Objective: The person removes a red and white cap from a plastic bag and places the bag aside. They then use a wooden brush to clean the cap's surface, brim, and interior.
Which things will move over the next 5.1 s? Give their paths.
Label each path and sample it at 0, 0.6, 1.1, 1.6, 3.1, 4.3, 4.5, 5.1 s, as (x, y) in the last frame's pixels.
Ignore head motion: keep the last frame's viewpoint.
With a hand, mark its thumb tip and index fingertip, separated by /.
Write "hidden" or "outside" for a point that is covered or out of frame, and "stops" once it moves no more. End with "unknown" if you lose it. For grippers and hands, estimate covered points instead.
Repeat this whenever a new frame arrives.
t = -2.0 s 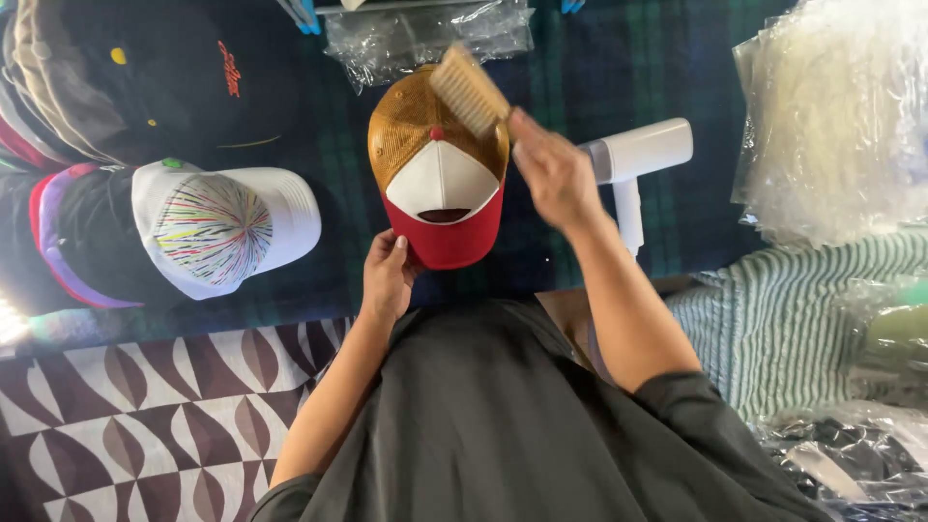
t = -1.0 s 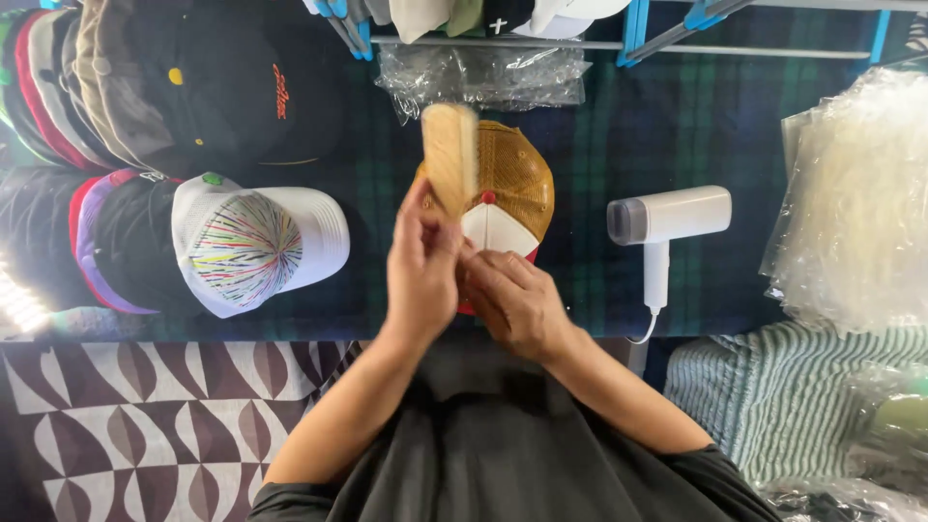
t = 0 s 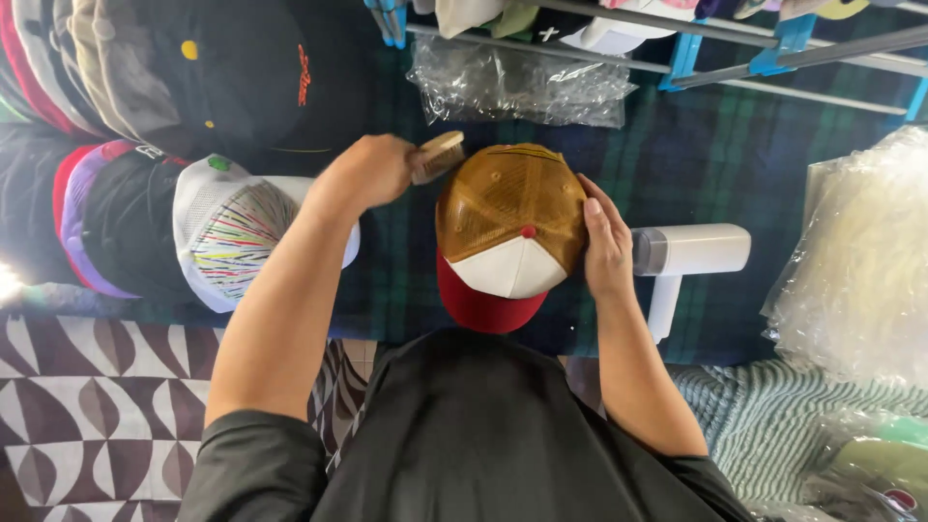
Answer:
wooden brush: (435, 157) (475, 209) (415, 240) (457, 143) (527, 224) (598, 198) (599, 252) (579, 274)
red, white and tan mesh cap: (508, 236) (513, 234) (510, 234) (507, 236) (533, 238) (497, 245) (511, 237) (504, 238)
left hand: (407, 160)/(408, 176) (451, 255)/(439, 212) (407, 278)/(396, 248) (431, 177)/(424, 142) (418, 245)/(394, 219) (420, 273)/(429, 279) (429, 261)/(431, 271) (419, 257)/(428, 273)
right hand: (589, 201)/(580, 178) (595, 209)/(584, 179) (600, 208)/(587, 179) (584, 220)/(593, 186) (574, 260)/(565, 227) (619, 253)/(618, 233) (605, 313)/(616, 287) (600, 312)/(592, 297)

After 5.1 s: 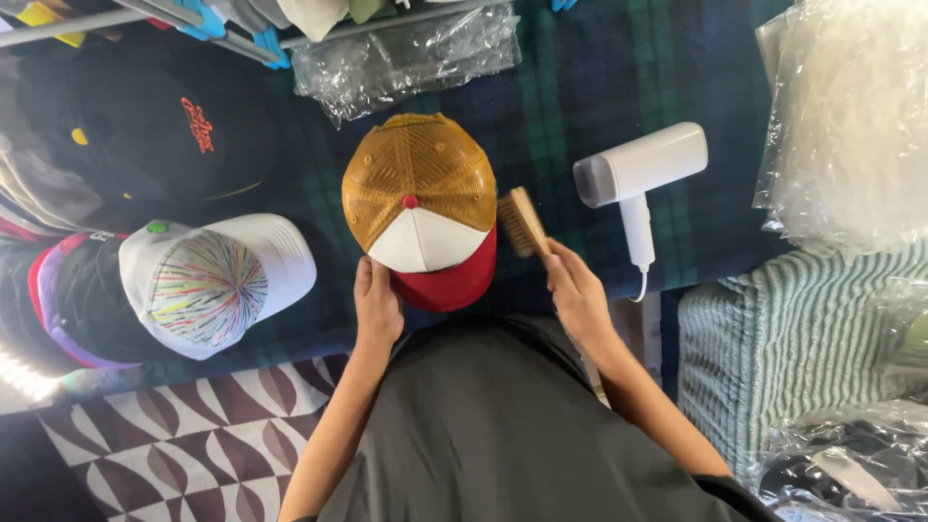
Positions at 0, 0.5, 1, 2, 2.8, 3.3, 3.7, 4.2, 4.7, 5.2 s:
wooden brush: (525, 225) (516, 174) (530, 182) (494, 132) (387, 160) (424, 172) (520, 156) (456, 207) (470, 218) (494, 183)
right hand: (555, 256)/(548, 244) (538, 195)/(532, 190) (546, 224)/(538, 206) (536, 169)/(522, 156) (443, 184)/(433, 162) (475, 201)/(463, 180) (560, 195)/(544, 200) (503, 246)/(499, 219) (505, 258)/(502, 232) (530, 229)/(528, 203)

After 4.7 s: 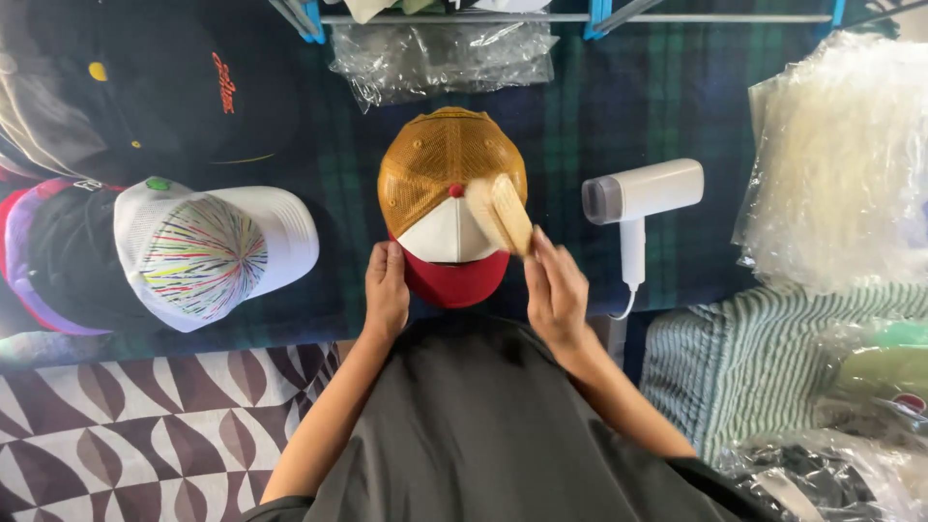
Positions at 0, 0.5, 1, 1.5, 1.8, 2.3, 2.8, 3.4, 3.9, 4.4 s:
wooden brush: (503, 215) (528, 185) (536, 194) (418, 163) (489, 152) (434, 106) (392, 141) (362, 225) (393, 257) (433, 158)
left hand: (390, 244)/(406, 254) (391, 246)/(407, 255) (389, 242)/(405, 256) (427, 222)/(400, 184) (458, 187)/(464, 136) (405, 131)/(408, 93) (373, 189)/(361, 146) (358, 257)/(343, 230) (389, 296)/(371, 262) (408, 204)/(406, 161)
right hand: (531, 258)/(535, 232) (557, 233)/(558, 208) (544, 227)/(541, 217) (449, 261)/(450, 234) (519, 190)/(523, 173) (528, 169)/(533, 157) (527, 163)/(531, 149) (526, 175)/(531, 146) stops

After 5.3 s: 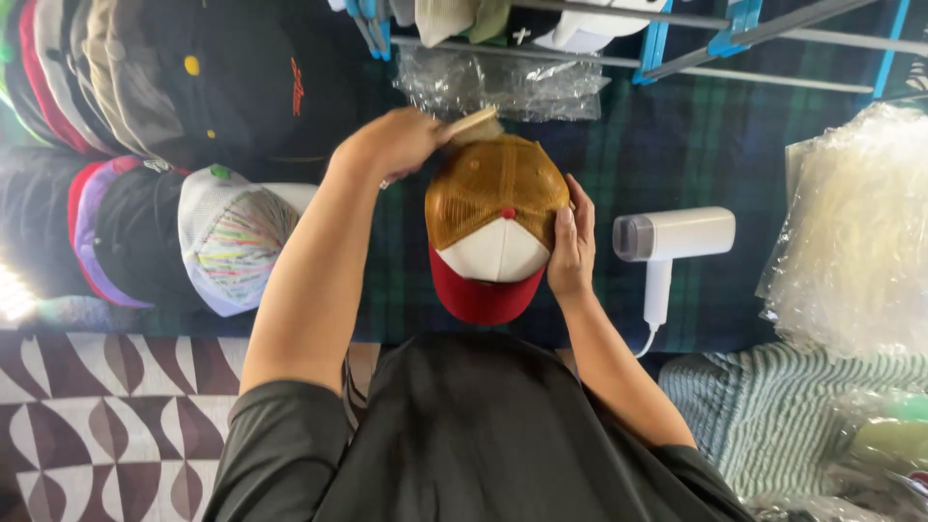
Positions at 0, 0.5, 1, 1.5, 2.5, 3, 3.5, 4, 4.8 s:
wooden brush: (468, 126) (413, 189) (413, 255) (438, 265) (522, 242) (583, 265) (519, 271) (497, 302) (437, 297)
red, white and tan mesh cap: (496, 226) (496, 224) (499, 224) (495, 228) (490, 212) (493, 208) (487, 208) (489, 208) (496, 216)
left hand: (450, 131)/(418, 176) (399, 214)/(398, 196) (414, 290)/(394, 260) (441, 303)/(417, 280) (439, 288)/(435, 268) (442, 283)/(441, 268) (437, 283)/(438, 270) (438, 284)/(437, 271) (385, 280)/(434, 285)
right hand: (570, 208)/(572, 178) (569, 207)/(571, 175) (574, 207)/(574, 176) (568, 214)/(569, 182) (538, 297)/(545, 281) (576, 323)/(581, 307) (531, 309)/(542, 292) (516, 336)/(527, 316) (481, 331)/(463, 313)

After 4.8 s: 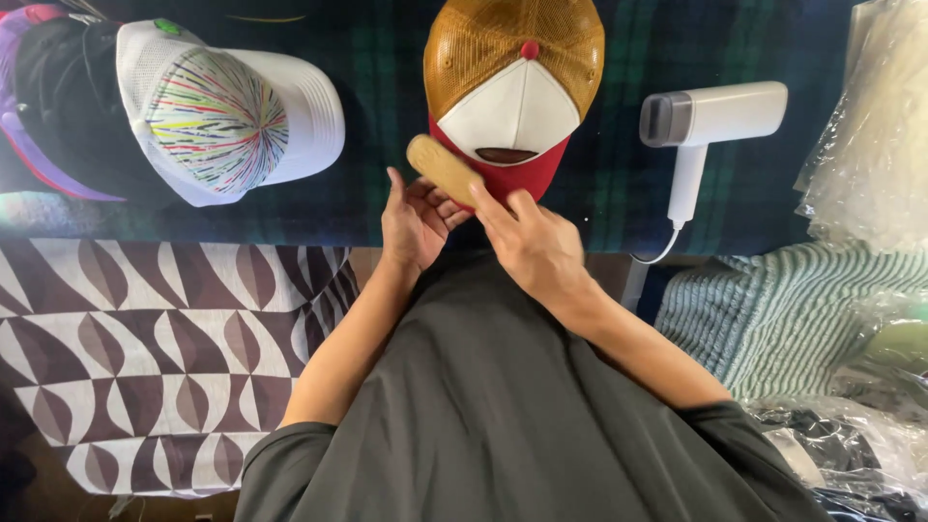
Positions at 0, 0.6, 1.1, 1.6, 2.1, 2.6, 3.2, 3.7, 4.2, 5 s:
wooden brush: (445, 171) (455, 167) (513, 206) (539, 191) (603, 164) (620, 174) (501, 251) (522, 220) (504, 229) (541, 199)
left hand: (384, 171)/(440, 177) (375, 183)/(444, 189) (410, 169)/(440, 179) (437, 182)/(444, 180) stops
right hand: (496, 213)/(475, 190) (500, 215)/(479, 186) (544, 245)/(542, 219) (559, 222)/(571, 208) (610, 203)/(622, 203) (629, 218)/(636, 216) (537, 267)/(548, 258) (551, 248)/(564, 243) (535, 256)/(543, 247) (561, 231)/(570, 227)

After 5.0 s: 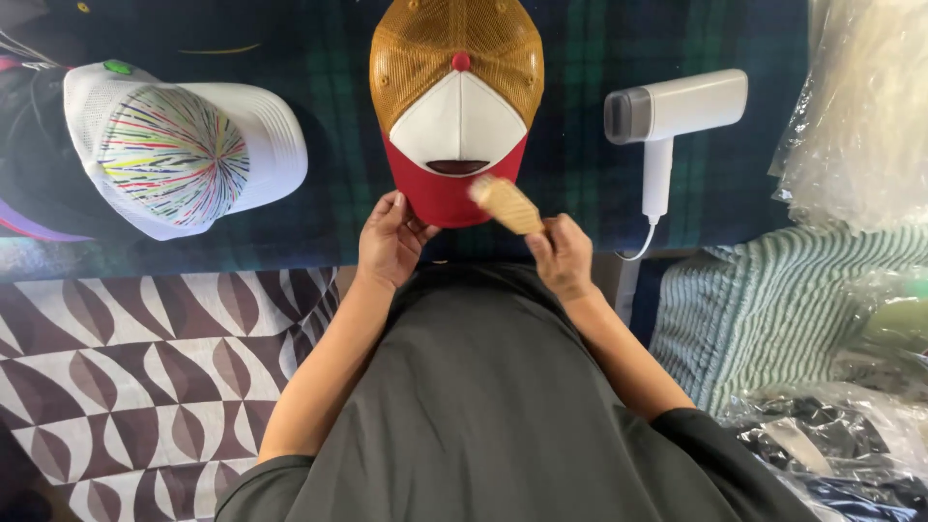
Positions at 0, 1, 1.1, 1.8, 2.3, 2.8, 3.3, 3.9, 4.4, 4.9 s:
wooden brush: (508, 204) (466, 218) (441, 259) (411, 179) (454, 188) (506, 193) (592, 81) (507, 175) (542, 176) (549, 162)
left hand: (399, 196)/(404, 197) (397, 194)/(403, 196) (401, 193)/(407, 195) (345, 189)/(408, 196) (397, 193)/(406, 195) stops
right hand: (530, 234)/(540, 230) (496, 252)/(519, 253) (477, 274)/(502, 272) (441, 225)/(477, 225) (490, 207)/(516, 198) (534, 211)/(553, 206) (605, 147)/(606, 163) (527, 212)/(529, 216) (556, 215)/(560, 226) (567, 199)/(579, 209)

